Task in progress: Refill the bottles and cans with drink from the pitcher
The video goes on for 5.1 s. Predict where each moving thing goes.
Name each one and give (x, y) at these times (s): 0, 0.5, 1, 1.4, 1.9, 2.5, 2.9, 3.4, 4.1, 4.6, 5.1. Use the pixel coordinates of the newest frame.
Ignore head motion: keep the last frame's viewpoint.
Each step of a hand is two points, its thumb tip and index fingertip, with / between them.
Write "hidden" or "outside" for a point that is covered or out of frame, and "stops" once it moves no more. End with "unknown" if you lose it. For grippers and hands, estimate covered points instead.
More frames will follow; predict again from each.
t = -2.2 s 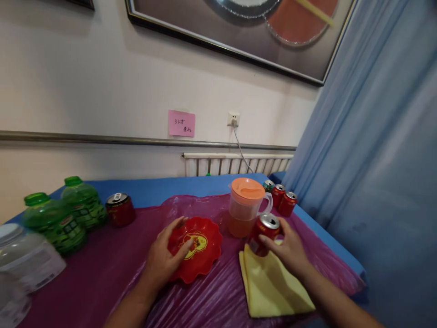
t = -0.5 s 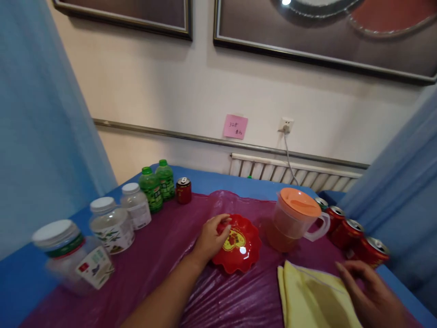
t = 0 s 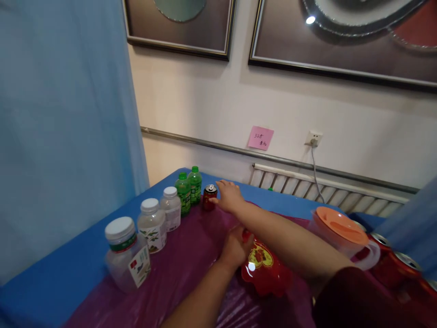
red drink can with black rim: (210, 198) (216, 192) (275, 237) (277, 246) (277, 246) (266, 238) (263, 236) (264, 236) (267, 239) stops
clear pitcher with orange lid: (338, 239) (338, 239) (338, 239) (338, 239) (338, 239) (338, 239) (335, 237) (331, 233) (320, 232) stops
left hand: (254, 236)/(256, 230) (247, 232)/(248, 226) (273, 252)/(271, 222) (284, 260)/(278, 231) (282, 260)/(276, 228) (276, 250)/(267, 226) (271, 249)/(261, 225) (270, 249)/(261, 226) (272, 255)/(264, 230) stops
right hand: (211, 200)/(215, 185) (217, 194)/(218, 182) (283, 243)/(292, 218) (284, 260)/(297, 229) (282, 257)/(291, 228) (377, 235)/(389, 225) (371, 228)/(372, 246) (346, 203)/(363, 221) (321, 202)/(346, 213) (321, 202)/(345, 212) (321, 203)/(348, 216)

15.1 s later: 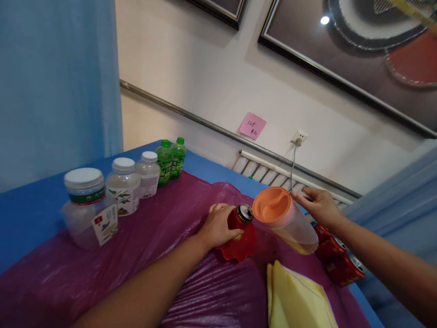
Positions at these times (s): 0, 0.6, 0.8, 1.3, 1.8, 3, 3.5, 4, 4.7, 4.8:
red drink can with black rim: (240, 220) (240, 221) (240, 221) (240, 220) (240, 220) (239, 220) (241, 216) (242, 212) (254, 222) (255, 223)
left hand: (242, 234)/(238, 212) (242, 234)/(239, 212) (243, 234)/(239, 212) (243, 234)/(239, 213) (243, 234)/(239, 213) (241, 232)/(237, 211) (240, 228)/(236, 206) (241, 223)/(234, 204) (246, 232)/(243, 213) (245, 232)/(245, 214)
right hand: (290, 193)/(311, 204) (290, 193)/(310, 205) (289, 194)/(310, 205) (289, 195)/(308, 206) (289, 195)/(308, 207) (291, 193)/(308, 207) (307, 204)/(308, 216) (324, 221)/(317, 226) (241, 234)/(252, 211) (242, 235)/(253, 213)

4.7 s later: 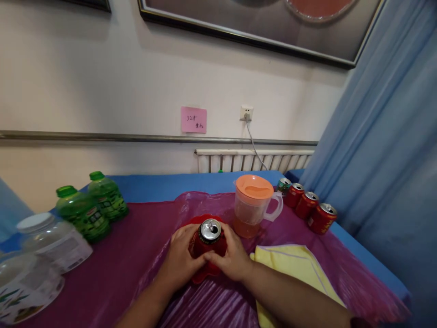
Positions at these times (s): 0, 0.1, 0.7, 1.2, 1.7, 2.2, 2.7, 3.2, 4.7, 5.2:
red drink can with black rim: (209, 240) (211, 241) (214, 244) (215, 245) (215, 241) (328, 232) (344, 234) (347, 246) stops
left hand: (212, 250)/(205, 228) (211, 251)/(207, 229) (213, 257)/(213, 232) (213, 262)/(214, 234) (217, 264)/(215, 230) (212, 242)/(209, 224) (212, 241)/(210, 226) (209, 241)/(207, 226) outside outside
right hand: (204, 257)/(211, 224) (206, 258)/(212, 225) (210, 257)/(214, 229) (211, 260)/(215, 232) (210, 255)/(218, 227) (322, 232)/(333, 224) (337, 230)/(353, 227) (316, 269)/(312, 255) outside outside

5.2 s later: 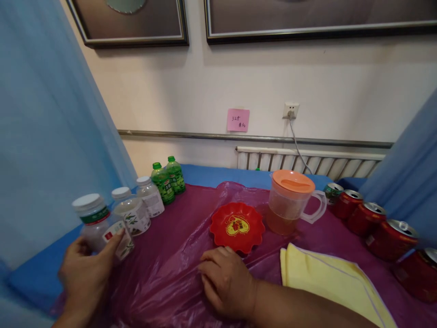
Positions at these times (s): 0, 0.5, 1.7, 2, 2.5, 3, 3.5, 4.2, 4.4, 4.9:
clear bottle with white cap and green neck band: (104, 230) (192, 193) (194, 179) (207, 191) (221, 203) stops
left hand: (125, 229)/(108, 237) (201, 200)/(190, 192) (204, 186)/(194, 178) (212, 197)/(202, 184) (212, 210)/(218, 194) stops
right hand: (203, 281)/(198, 275) (208, 283)/(204, 277) (174, 295)/(186, 276) (235, 212)/(232, 212) (237, 219)/(246, 201) (239, 215)/(241, 205) (241, 216)/(241, 201) (240, 215)/(243, 202) stops

